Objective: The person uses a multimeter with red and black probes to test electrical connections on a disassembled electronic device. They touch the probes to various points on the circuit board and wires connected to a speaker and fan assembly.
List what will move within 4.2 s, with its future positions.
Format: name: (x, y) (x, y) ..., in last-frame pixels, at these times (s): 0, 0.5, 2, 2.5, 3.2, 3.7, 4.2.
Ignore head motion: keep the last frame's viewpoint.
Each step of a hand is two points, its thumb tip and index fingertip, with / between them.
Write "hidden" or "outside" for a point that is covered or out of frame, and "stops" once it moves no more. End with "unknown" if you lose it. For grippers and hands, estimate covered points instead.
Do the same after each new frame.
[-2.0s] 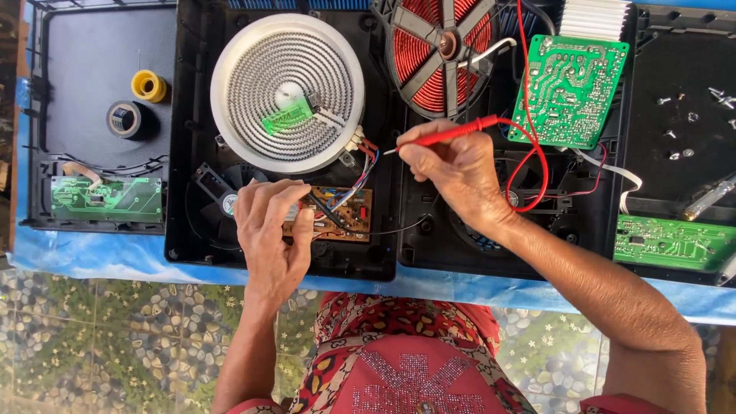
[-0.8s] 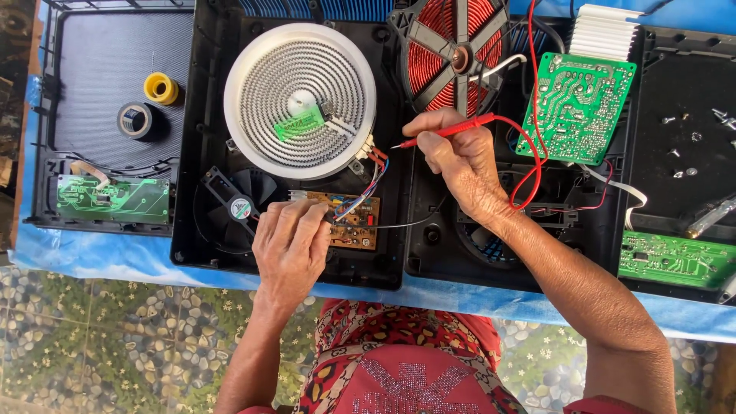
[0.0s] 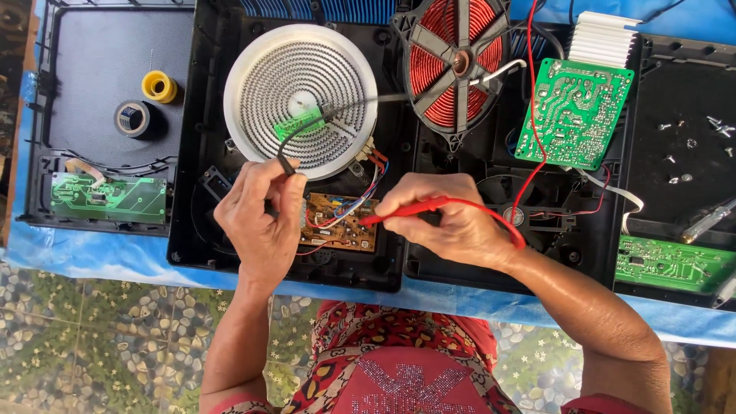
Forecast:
red multimeter probe: (405, 210) (413, 148) (423, 143) (424, 145) (412, 148) (412, 148) (419, 145)
black multimeter probe: (284, 170) (295, 211) stops
left hand: (293, 170)/(296, 163) (304, 210)/(303, 199) (301, 200)/(296, 194) (304, 204)/(300, 199) (301, 202)/(299, 190) (302, 203)/(300, 191) (304, 205)/(301, 196)
right hand: (382, 219)/(378, 212) (397, 154)/(399, 144) (405, 147)/(410, 138) (406, 147)/(411, 144) (392, 150)/(396, 141) (391, 147)/(394, 140) (404, 146)/(406, 137)

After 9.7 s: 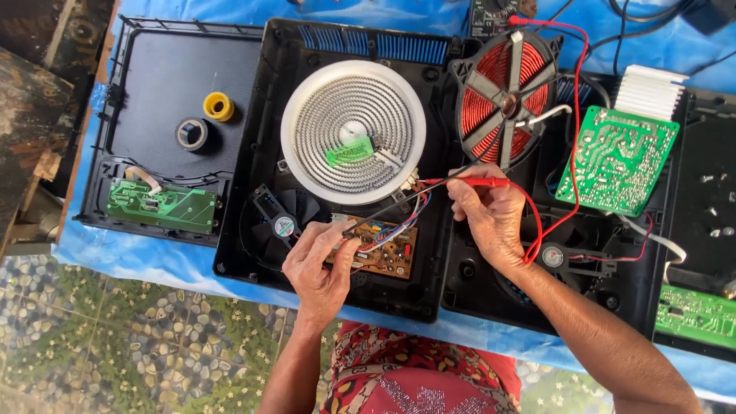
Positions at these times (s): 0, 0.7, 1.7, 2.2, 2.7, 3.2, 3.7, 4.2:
red multimeter probe: (469, 182) (470, 183) (468, 183) (468, 182) (469, 183) (470, 184) (476, 186) (491, 195)
black multimeter probe: (345, 235) (345, 234) (348, 235) (345, 231) (348, 231) (370, 238) (388, 244) (400, 229)
left hand: (352, 233)/(352, 222) (354, 232)/(353, 222) (356, 231)/(357, 221) (355, 229)/(353, 218) (355, 228)/(356, 216) (377, 238)/(380, 228) (397, 244)/(393, 240) (413, 229)/(400, 229)
right hand: (451, 180)/(456, 176) (452, 182)/(456, 176) (450, 181)/(453, 176) (451, 181)/(454, 175) (451, 182)/(454, 176) (452, 183)/(456, 177) (458, 183)/(462, 178) (476, 195)/(471, 201)

